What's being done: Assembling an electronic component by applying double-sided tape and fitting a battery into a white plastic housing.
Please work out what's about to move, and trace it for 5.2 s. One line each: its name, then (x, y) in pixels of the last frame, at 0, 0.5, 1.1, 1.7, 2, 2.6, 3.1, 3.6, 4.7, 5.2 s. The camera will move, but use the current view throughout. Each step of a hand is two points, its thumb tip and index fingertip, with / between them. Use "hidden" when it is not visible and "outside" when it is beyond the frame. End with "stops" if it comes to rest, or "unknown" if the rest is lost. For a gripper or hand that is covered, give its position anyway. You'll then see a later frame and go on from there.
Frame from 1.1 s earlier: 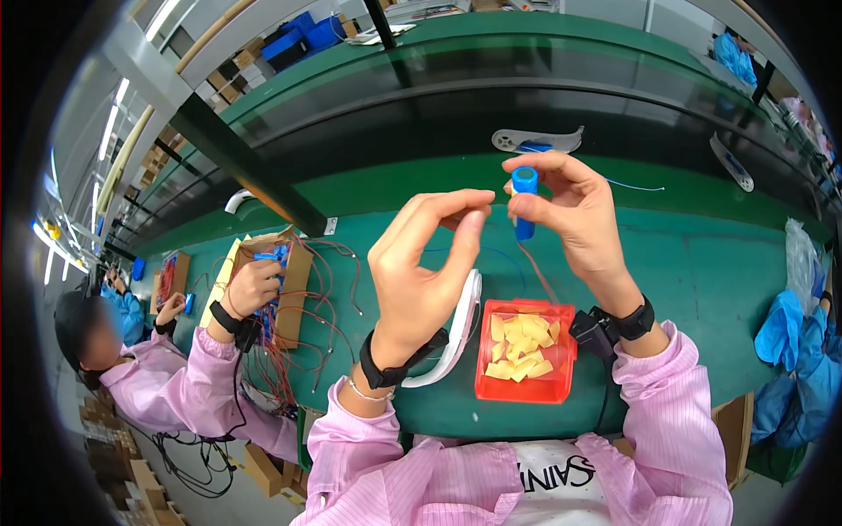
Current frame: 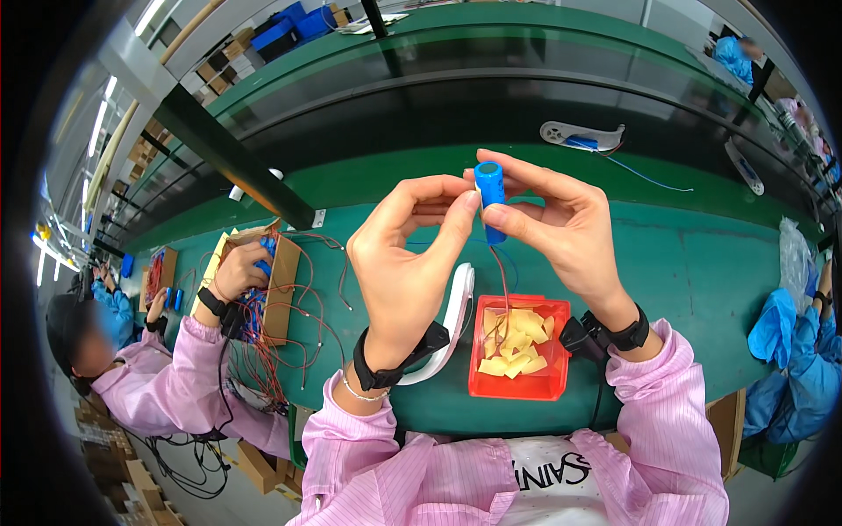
blue battery with wire lead: (491, 201) (486, 194) (563, 154) (673, 97) (663, 102) (589, 121) (479, 197) (481, 206) (491, 218) (408, 122)
white plastic housing: (259, 179) (259, 179) (259, 179) (259, 179) (308, 163) (412, 122) (496, 174) (492, 202) (431, 215) (390, 121)
left hand: (466, 199)/(459, 187) (467, 204)/(462, 193) (425, 188)/(437, 178) (406, 210)/(407, 207) (329, 144)/(304, 150) (362, 137)/(362, 131) (436, 150)/(433, 152) (438, 154)/(434, 154) (461, 163)/(456, 160) (391, 120)/(393, 122)
right hand: (493, 216)/(484, 151) (491, 228)/(484, 168) (587, 149)/(560, 102) (693, 112)/(675, 84) (678, 109)/(658, 81) (598, 134)/(585, 98) (491, 221)/(482, 179) (499, 224)/(491, 196) (500, 236)/(490, 201) (607, 147)/(605, 101)

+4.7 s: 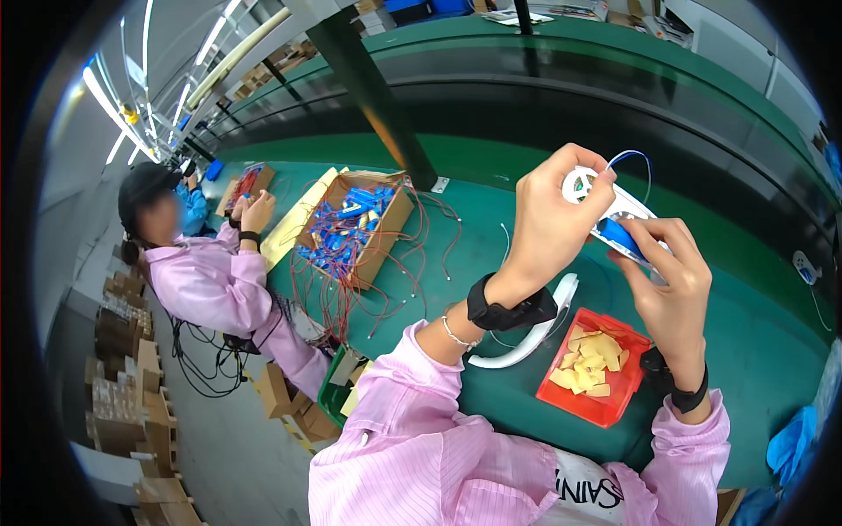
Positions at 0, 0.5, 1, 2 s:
blue battery with wire lead: (622, 238) (547, 123) hidden hidden
white plastic housing: (616, 214) (548, 117) (588, 135) (588, 135)
left hand: (612, 179)/(606, 175) (532, 117)/(532, 119) (452, 151)/(448, 154) (584, 186)/(594, 160)
right hand: (622, 257)/(627, 222) (730, 210)/(737, 168) (741, 213)/(738, 184) (652, 213)/(628, 189)

